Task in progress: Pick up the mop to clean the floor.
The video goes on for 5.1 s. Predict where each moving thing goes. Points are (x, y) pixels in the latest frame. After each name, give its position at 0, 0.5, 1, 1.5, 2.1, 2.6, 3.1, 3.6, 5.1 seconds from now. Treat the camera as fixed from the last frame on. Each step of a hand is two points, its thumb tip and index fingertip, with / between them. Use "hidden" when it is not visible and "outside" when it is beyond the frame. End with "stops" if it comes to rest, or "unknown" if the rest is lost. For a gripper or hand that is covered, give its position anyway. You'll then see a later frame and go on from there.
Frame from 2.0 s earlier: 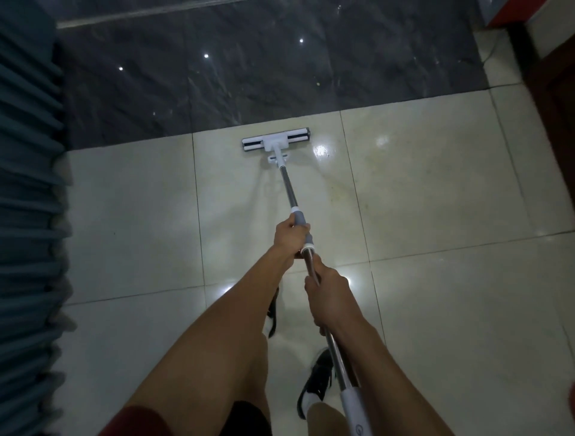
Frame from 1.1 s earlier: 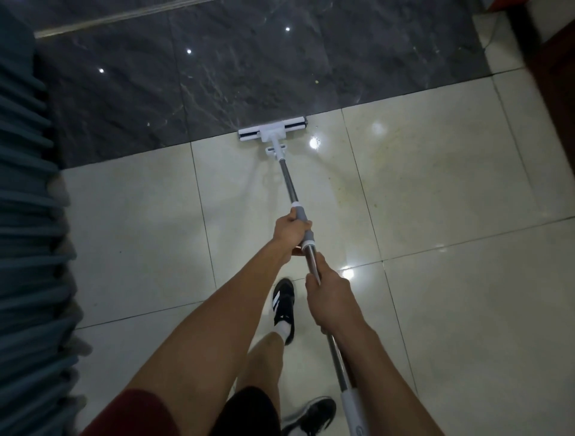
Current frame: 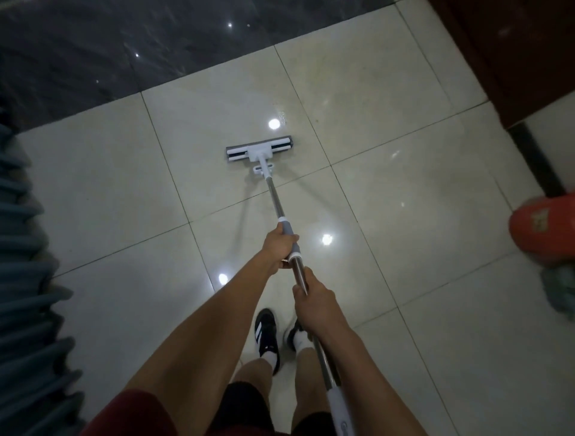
white sponge mop with metal handle: (295, 254) (318, 337) outside (353, 407) (312, 263) (321, 171) (302, 92) (276, 15) (282, 240)
left hand: (298, 238)/(290, 229) (320, 314)/(313, 303) (366, 414)/(353, 388) (352, 376)/(338, 352) (315, 250)/(311, 236) (321, 164)/(313, 155) (303, 90)/(295, 86) (279, 17)/(278, 14) (289, 228)/(288, 226)
right hand: (297, 283)/(299, 267) (321, 384)/(326, 360) outside outside/(360, 435) (311, 293)/(317, 271) (323, 184)/(325, 170) (301, 94)/(305, 85) (272, 12)/(275, 10) (273, 266)/(279, 253)

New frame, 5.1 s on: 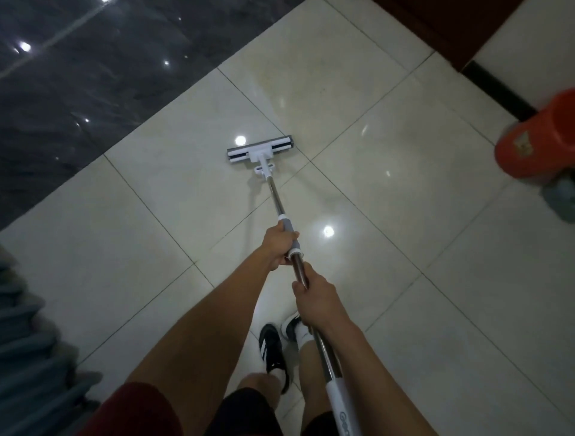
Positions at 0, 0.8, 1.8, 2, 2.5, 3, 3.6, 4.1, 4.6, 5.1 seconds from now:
white sponge mop with metal handle: (295, 250) (343, 399) (326, 258) (329, 223) (328, 115) (292, 30) outside (310, 65) (329, 145) (320, 198)
left hand: (297, 235)/(295, 233) (345, 368)/(329, 343) (328, 242)/(318, 231) (331, 209)/(319, 202) (326, 109)/(319, 113) (292, 33)/(287, 36) (278, 2)/(275, 9) (312, 63)/(309, 74) (330, 139)/(326, 145) (323, 188)/(319, 191)
right hand: (297, 279)/(298, 264) outside/(349, 434) (323, 286)/(327, 272) (330, 241)/(333, 228) (332, 119)/(333, 112) (293, 20)/(293, 15) outside (312, 61)/(312, 59) (333, 151)/(333, 145) (320, 215)/(321, 203)

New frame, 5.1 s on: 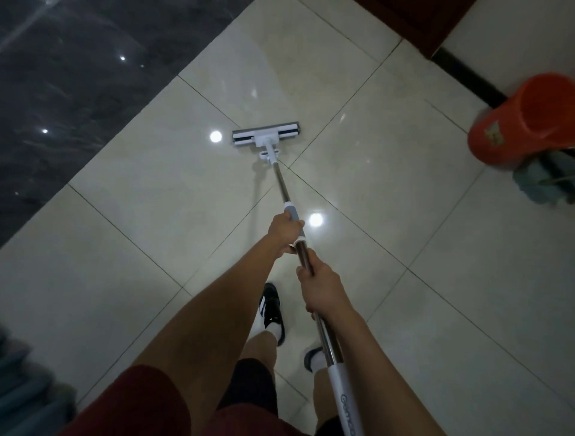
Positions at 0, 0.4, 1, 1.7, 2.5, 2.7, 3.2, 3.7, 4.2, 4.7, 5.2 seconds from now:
white sponge mop with metal handle: (300, 238) (345, 307) (396, 336) (368, 184) (360, 40) (338, 5) outside outside (374, 16) (414, 88) (416, 176)
left hand: (302, 224)/(299, 224) (343, 287)/(333, 279) (386, 311)/(369, 293) (365, 170)/(358, 175) (353, 37)/(352, 43) (332, 7)/(331, 7) outside outside (372, 15)/(363, 22) (408, 85)/(406, 86) (419, 166)/(408, 167)
right hand: (301, 265)/(301, 249) (352, 345)/(349, 325) (413, 378)/(403, 360) (378, 198)/(373, 194) (373, 36)/(366, 41) outside/(342, 5) outside outside (388, 14)/(380, 17) (427, 97)/(420, 100) (428, 194)/(420, 189)

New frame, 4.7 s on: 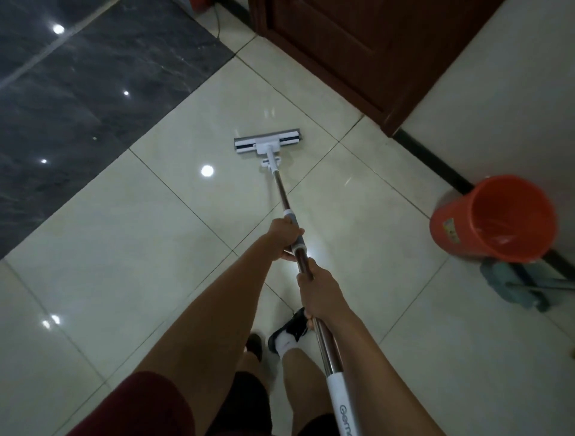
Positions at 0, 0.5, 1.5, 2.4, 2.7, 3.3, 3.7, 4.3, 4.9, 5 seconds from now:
white sponge mop with metal handle: (299, 245) (286, 365) outside (319, 233) (320, 172) (291, 68) (304, 80) (397, 187) (509, 194) (524, 178)
left hand: (301, 233)/(300, 234) (296, 345)/(289, 338) (317, 427)/(308, 398) (319, 218)/(318, 212) (318, 163)/(317, 164) (292, 64)/(289, 66) (302, 72)/(297, 79) (375, 184)/(372, 178) (468, 201)/(464, 181) (482, 192)/(479, 169)
right hand: (301, 272)/(299, 267) (283, 409)/(282, 391) outside (323, 250)/(322, 246) (325, 181)/(321, 181) (293, 66)/(290, 73) (307, 76)/(307, 85) (420, 202)/(422, 211) outside/(574, 206) outside

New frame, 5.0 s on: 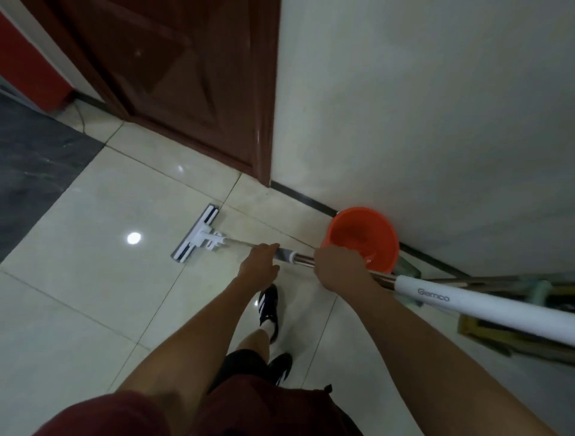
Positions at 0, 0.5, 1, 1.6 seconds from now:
white sponge mop with metal handle: (290, 256) (299, 192) (324, 135) (335, 104)
left hand: (277, 266)/(276, 245) (296, 206)/(297, 200) (325, 152)/(319, 145) (333, 124)/(331, 125)
right hand: (322, 264)/(322, 259) (330, 175)/(328, 172) (351, 103)/(352, 99) (352, 67)/(357, 63)

